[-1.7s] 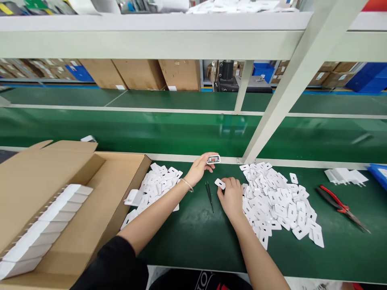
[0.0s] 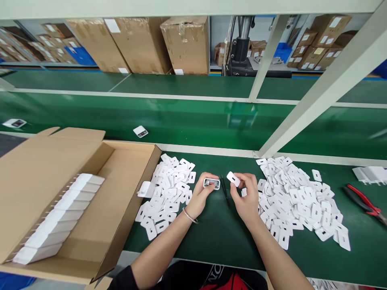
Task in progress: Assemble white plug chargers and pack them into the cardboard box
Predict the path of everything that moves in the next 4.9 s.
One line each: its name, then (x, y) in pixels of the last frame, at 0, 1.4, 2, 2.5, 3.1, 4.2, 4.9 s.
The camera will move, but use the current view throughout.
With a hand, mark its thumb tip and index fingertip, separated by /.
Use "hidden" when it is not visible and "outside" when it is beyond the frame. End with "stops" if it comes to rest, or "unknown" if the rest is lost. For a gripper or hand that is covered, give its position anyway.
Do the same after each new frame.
white plug charger: (211, 184) (216, 191) (214, 190) (198, 205) (206, 205) (201, 209) (216, 187)
white slotted cover plate: (233, 179) (234, 179) (234, 178) (232, 178) (231, 178) (230, 178) (218, 188)
left hand: (214, 182)/(217, 181) (203, 183)/(218, 185) (206, 181)/(215, 186) (192, 171)/(192, 205) (206, 182)/(198, 207) (203, 181)/(195, 209) (208, 180)/(218, 183)
right hand: (234, 182)/(234, 175) (235, 183)/(234, 176) (234, 183)/(234, 175) (233, 182)/(232, 175) (232, 182)/(232, 176) (231, 182)/(230, 176) (220, 192)/(214, 183)

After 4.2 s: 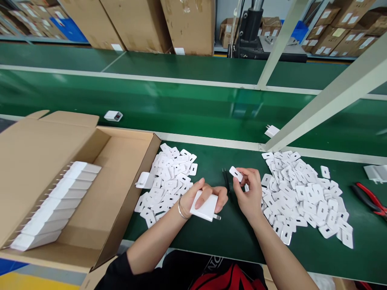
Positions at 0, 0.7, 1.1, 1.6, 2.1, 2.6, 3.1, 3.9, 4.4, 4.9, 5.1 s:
white plug charger: (204, 205) (220, 181) (222, 183) (224, 185) (225, 185) (228, 184) (227, 189) (225, 189) (229, 185) (184, 173) (99, 153)
white slotted cover plate: (236, 173) (222, 183) (222, 186) (224, 187) (225, 187) (228, 192) (227, 200) (226, 201) (229, 195) hidden hidden
left hand: (208, 176)/(197, 205) (212, 174)/(222, 177) (221, 185)/(224, 177) (225, 184)/(231, 178) (222, 182)/(232, 179) (227, 192)/(224, 183) (227, 201)/(225, 188) (228, 195)/(223, 188) (217, 179)/(228, 174) (181, 168)/(183, 157) (114, 150)/(112, 144)
right hand: (237, 177)/(236, 171) (224, 187)/(219, 178) (229, 181)/(224, 174) (230, 183)/(226, 177) (228, 182)/(226, 179) (232, 188)/(231, 176) (229, 198)/(231, 179) (231, 193)/(228, 180) (233, 192)/(231, 173) (240, 173)/(245, 165) (240, 171)/(246, 167)

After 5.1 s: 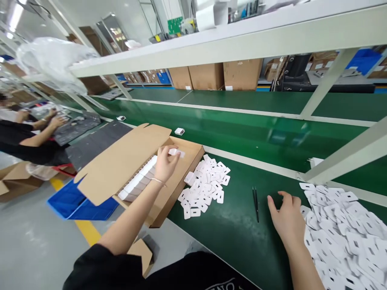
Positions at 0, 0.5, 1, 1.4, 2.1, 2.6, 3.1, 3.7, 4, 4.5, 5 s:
white plug charger: (175, 153) (162, 158) stops
white plug charger: (180, 131) (180, 131) (180, 131) (180, 131) (244, 140) (274, 166) (260, 180) (262, 188) stops
white slotted cover plate: hidden (266, 199) (266, 199) (266, 199) (263, 199) (264, 197) (266, 195) (259, 197) stops
left hand: (179, 154)/(179, 149) (164, 157)/(163, 153) (165, 150)/(161, 144) (204, 138)/(200, 134) (231, 140)/(230, 138) (244, 164)/(253, 165) (246, 183)/(256, 180) (254, 194)/(262, 189) (257, 198)/(263, 190) stops
right hand: (270, 195)/(277, 193) (271, 193)/(272, 191) (266, 197)/(268, 195) (269, 201)/(269, 193) (264, 200)/(262, 196) (266, 199)/(262, 192) (275, 194)/(271, 196) (264, 196)/(262, 194) (264, 197)/(271, 190) (263, 197)/(258, 187) (263, 197)/(258, 186)

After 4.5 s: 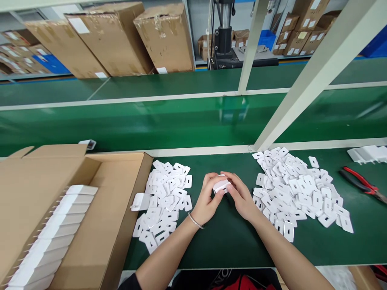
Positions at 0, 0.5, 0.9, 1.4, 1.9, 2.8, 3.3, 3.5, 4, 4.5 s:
white plug charger: (221, 185) (221, 184) (222, 183) (223, 185) (224, 184) (226, 184) (226, 188) (228, 192) (222, 187) (230, 185)
white slotted cover plate: (223, 188) (223, 188) (224, 191) (224, 193) (225, 192) (226, 188) (227, 195) (229, 201) (225, 197) hidden
left hand: (222, 189)/(227, 179) (222, 188)/(226, 177) (224, 190)/(220, 181) (224, 191)/(221, 183) (222, 191)/(223, 183) (227, 190)/(224, 185) (227, 196)/(222, 188) (230, 202)/(224, 190) (225, 194)/(219, 185) (226, 182)/(228, 167)
right hand: (227, 183)/(220, 174) (227, 183)/(220, 173) (228, 187)/(224, 172) (227, 187)/(224, 176) (228, 187)/(226, 176) (232, 181)/(228, 180) (227, 190)/(234, 193) (227, 197)/(237, 197) (225, 188)/(226, 189) (236, 181)/(227, 181)

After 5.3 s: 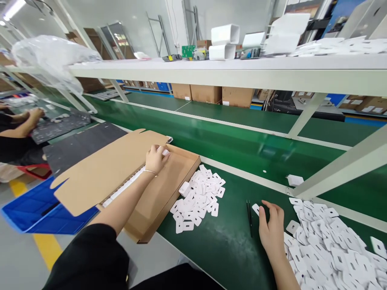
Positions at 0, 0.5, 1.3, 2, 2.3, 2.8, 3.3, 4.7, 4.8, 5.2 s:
white plug charger: (165, 153) (160, 160) stops
white plug charger: (169, 139) (169, 139) (169, 139) (230, 153) (265, 161) (290, 190) (260, 207) (260, 208) stops
white slotted cover plate: hidden hidden (267, 211) (266, 213) (265, 214) (266, 218) (256, 214) (251, 218) stops
left hand: (169, 153)/(167, 149) (162, 159)/(163, 156) (180, 144)/(182, 143) unknown
right hand: (262, 207)/(262, 201) (260, 208)/(267, 204) (266, 209)/(264, 205) (271, 212)/(269, 213) (270, 213)/(270, 212) (267, 218)/(267, 215) (257, 214)/(255, 207) (260, 216)/(254, 205) (261, 217)/(253, 205) (260, 213)/(253, 207)

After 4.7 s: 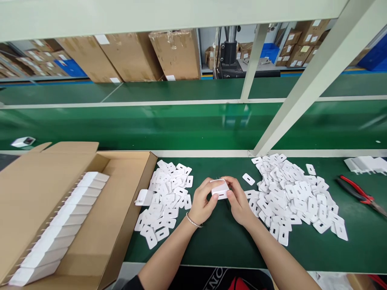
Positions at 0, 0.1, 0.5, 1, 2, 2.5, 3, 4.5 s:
white plug charger: (220, 188) (219, 190) (220, 190) (219, 191) (203, 193) (108, 165) (106, 165) (104, 165)
white plug charger: (23, 142) (23, 142) (23, 142) (23, 142) (23, 142) (23, 142) (23, 142) (120, 132)
left hand: (219, 193)/(225, 183) (218, 194)/(225, 185) (218, 194)/(225, 183) (221, 199)/(224, 185) (198, 192)/(203, 175) (112, 165)/(110, 161) (107, 165)/(104, 161) (146, 138)/(139, 134)
right hand: (228, 189)/(222, 180) (228, 190)/(221, 181) (227, 186)/(221, 182) (223, 195)/(221, 181) (233, 179)/(234, 165) (231, 177)/(234, 170) (235, 176)/(236, 171) (246, 178)/(245, 175)

